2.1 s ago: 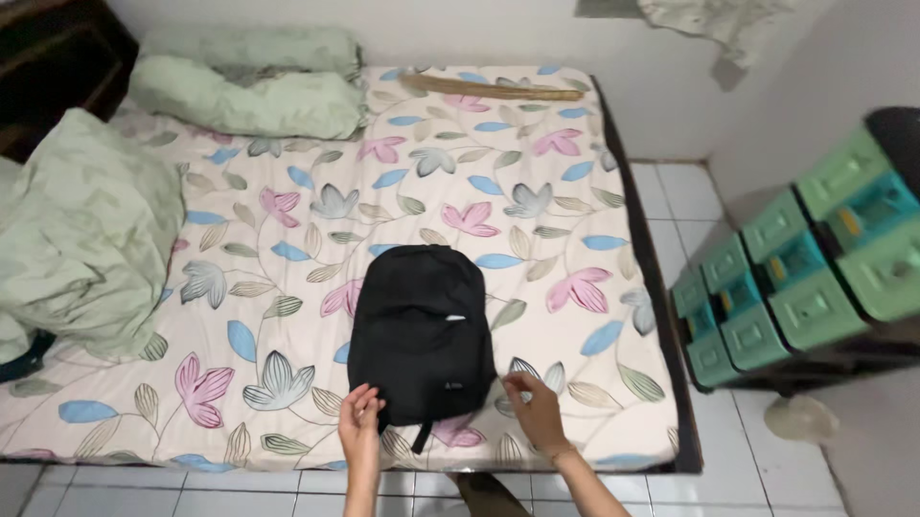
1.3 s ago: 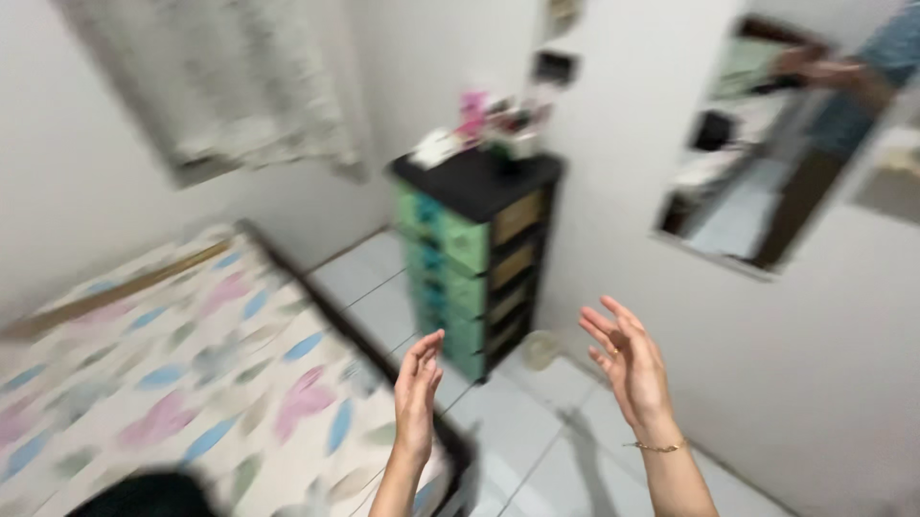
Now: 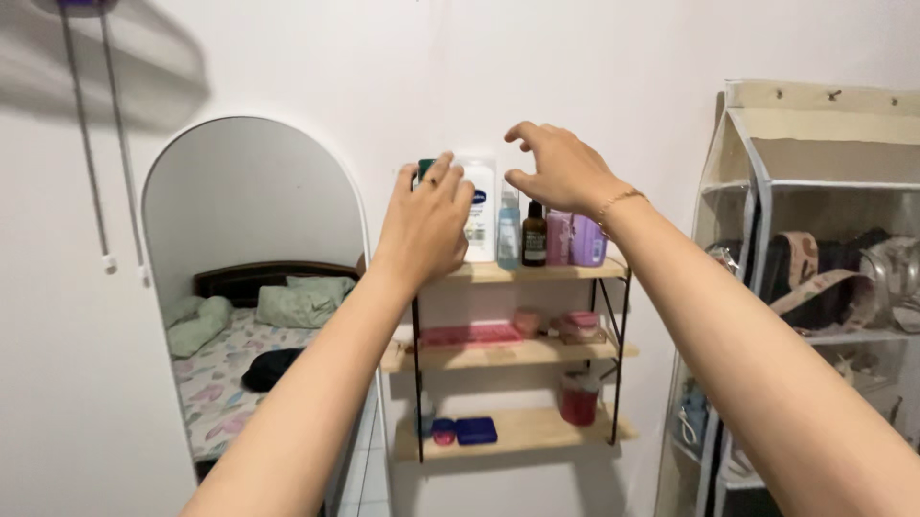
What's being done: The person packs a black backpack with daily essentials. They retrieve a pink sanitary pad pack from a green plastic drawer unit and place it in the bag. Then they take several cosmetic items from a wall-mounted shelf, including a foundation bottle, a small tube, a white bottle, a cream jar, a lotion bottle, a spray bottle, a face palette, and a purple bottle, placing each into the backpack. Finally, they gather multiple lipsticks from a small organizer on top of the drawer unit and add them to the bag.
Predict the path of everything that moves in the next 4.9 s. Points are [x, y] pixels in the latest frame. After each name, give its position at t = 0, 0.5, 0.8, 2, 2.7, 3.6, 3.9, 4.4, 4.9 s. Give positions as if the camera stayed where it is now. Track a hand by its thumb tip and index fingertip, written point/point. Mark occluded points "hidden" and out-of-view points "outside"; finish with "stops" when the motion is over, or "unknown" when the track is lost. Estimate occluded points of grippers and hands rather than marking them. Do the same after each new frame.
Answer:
white Vaseline lotion bottle: [477, 210] [473, 186] [474, 186] [500, 120] outside hidden hidden hidden hidden
left hand: [454, 230]/[463, 189] [472, 152]/[470, 125] [470, 164]/[467, 131] [473, 145]/[471, 142] outside unknown
right hand: [513, 176]/[513, 139] [479, 159]/[481, 123] [480, 169]/[482, 127] [491, 60]/[507, 56] outside unknown

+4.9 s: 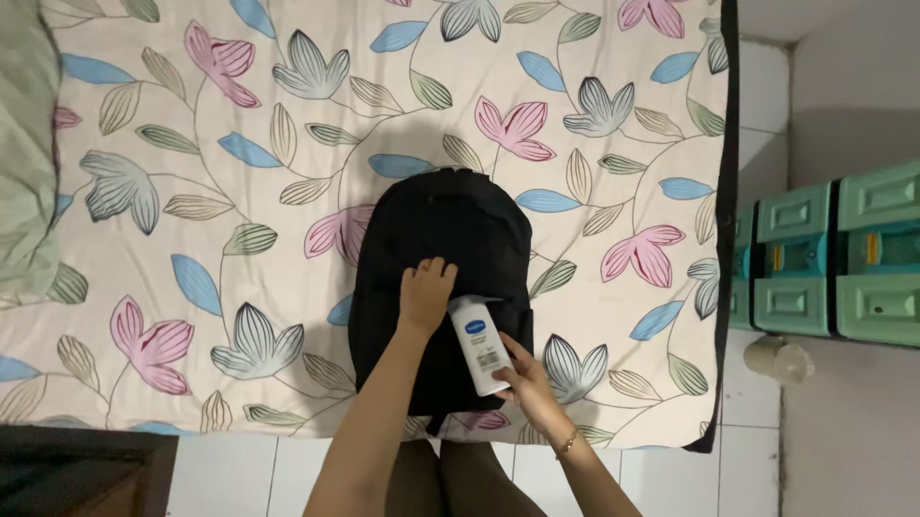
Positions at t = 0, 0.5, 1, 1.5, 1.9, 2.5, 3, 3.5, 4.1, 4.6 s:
white Vaseline lotion bottle: [480, 345] [468, 317] hidden hidden hidden hidden hidden hidden hidden hidden
black backpack: [443, 287] [449, 294] [446, 292] [453, 295] [456, 296] [448, 335] stops
left hand: [439, 284]/[449, 266] [455, 290]/[456, 277] [453, 297]/[457, 276] [440, 291]/[447, 262] [441, 298]/[452, 273] [527, 416]/[532, 396] outside outside unknown
right hand: [497, 371]/[501, 334] [485, 346]/[483, 326] [464, 305]/[464, 302] [476, 304]/[479, 293] [500, 315]/[507, 307] [593, 409]/[597, 392] outside unknown

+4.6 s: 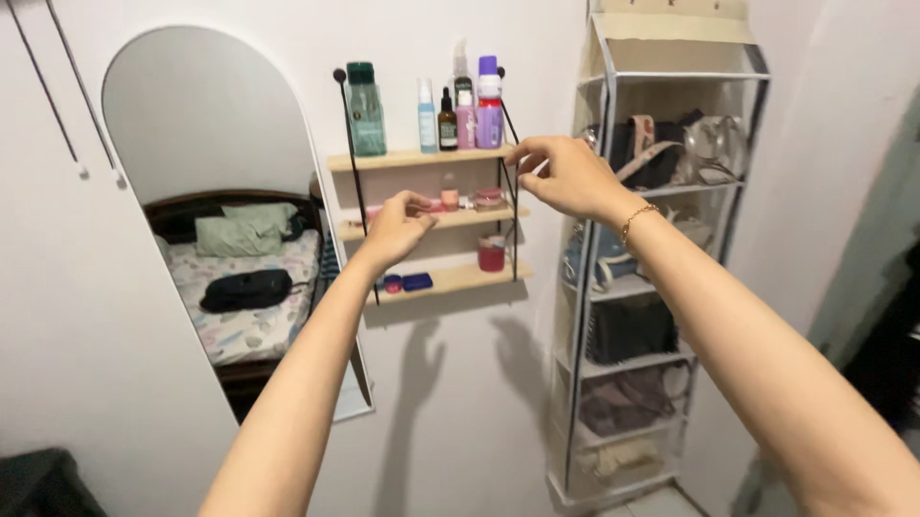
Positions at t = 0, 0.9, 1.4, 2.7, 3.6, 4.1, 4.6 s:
small light blue spray bottle: [427, 116] [449, 96] [441, 85] outside hidden hidden hidden
left hand: [432, 215]/[424, 205] [454, 120]/[437, 113] [444, 109]/[434, 99] outside unknown
right hand: [524, 178]/[512, 164] [459, 83]/[455, 61] [444, 67]/[446, 44] outside unknown

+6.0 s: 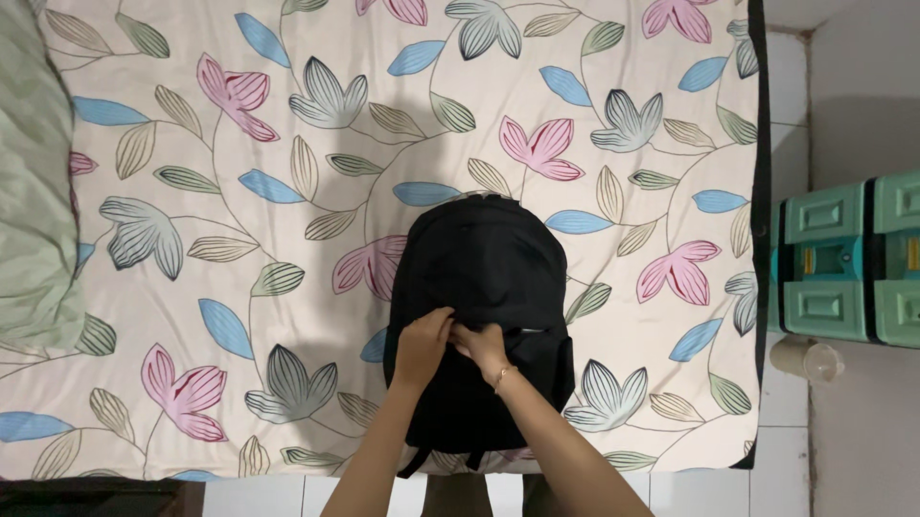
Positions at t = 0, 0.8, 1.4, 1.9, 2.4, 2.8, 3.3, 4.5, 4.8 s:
black backpack: [479, 322] [479, 316] [421, 308] stops
left hand: [450, 321]/[449, 310] [454, 340]/[445, 317] [515, 353]/[516, 333] outside outside outside outside outside outside
right hand: [454, 326]/[451, 330] [473, 315]/[475, 322] [606, 360]/[589, 341] outside outside outside unknown

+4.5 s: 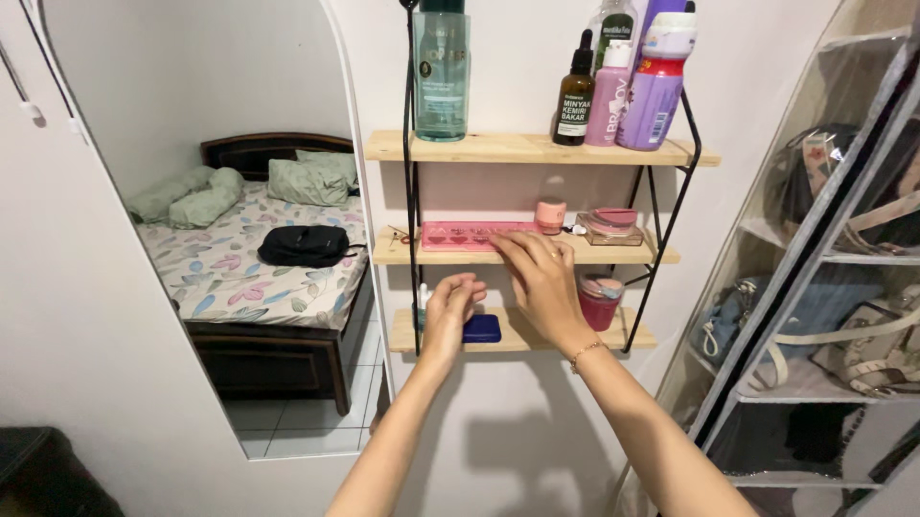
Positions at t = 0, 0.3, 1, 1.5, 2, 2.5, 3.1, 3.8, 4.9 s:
pink face palette: [479, 236] [487, 253] [431, 380] outside hidden hidden hidden hidden hidden
left hand: [467, 285]/[473, 278] [461, 272]/[471, 276] [386, 406]/[396, 388] outside unknown
right hand: [511, 270]/[494, 238] [523, 280]/[508, 255] [489, 375]/[491, 329] outside unknown

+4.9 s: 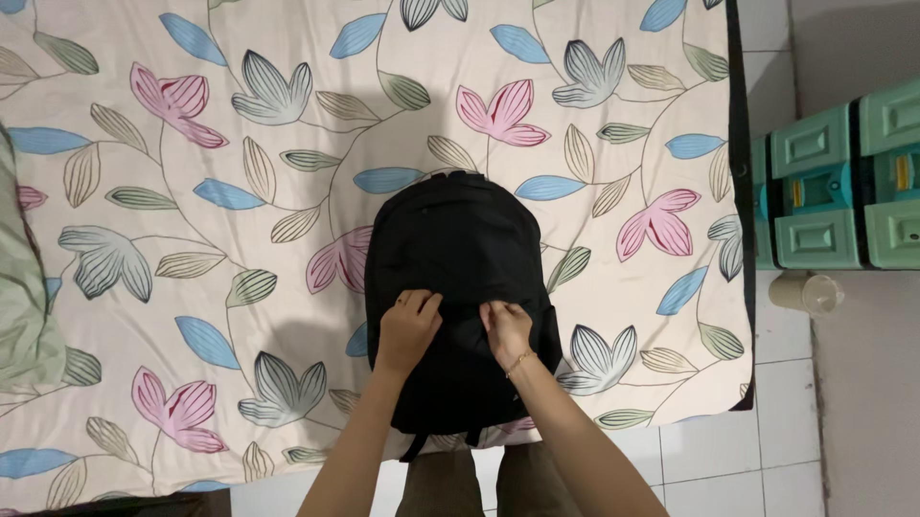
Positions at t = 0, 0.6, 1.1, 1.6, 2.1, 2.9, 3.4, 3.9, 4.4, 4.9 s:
left hand: [435, 308]/[437, 294] [441, 294]/[450, 278] [437, 295]/[448, 275] [482, 350]/[475, 327] [639, 448]/[641, 434] outside outside unknown
right hand: [493, 299]/[494, 302] [494, 303]/[503, 308] [503, 292]/[510, 301] [554, 332]/[540, 313] outside/[744, 499] outside outside unknown

